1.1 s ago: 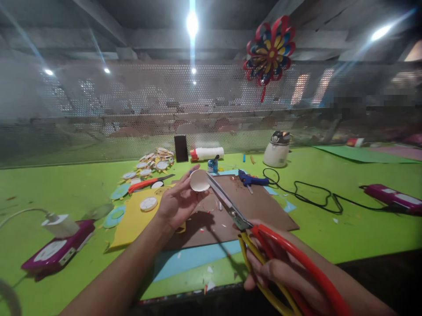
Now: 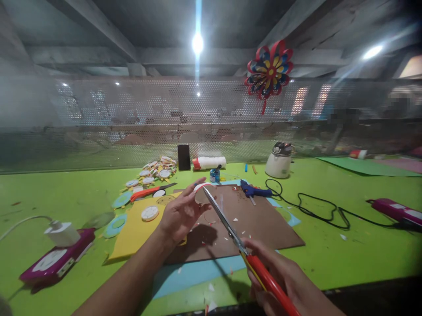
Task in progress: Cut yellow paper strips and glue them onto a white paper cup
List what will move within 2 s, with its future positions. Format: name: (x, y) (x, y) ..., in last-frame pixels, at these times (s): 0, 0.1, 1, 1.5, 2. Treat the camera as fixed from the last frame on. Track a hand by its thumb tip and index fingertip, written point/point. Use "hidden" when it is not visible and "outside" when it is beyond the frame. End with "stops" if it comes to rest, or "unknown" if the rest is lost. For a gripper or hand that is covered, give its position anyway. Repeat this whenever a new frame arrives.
right hand: (256, 302)/(234, 245) (253, 303)/(234, 245) (254, 297)/(235, 249) (249, 287)/(237, 246) (254, 287)/(238, 245)

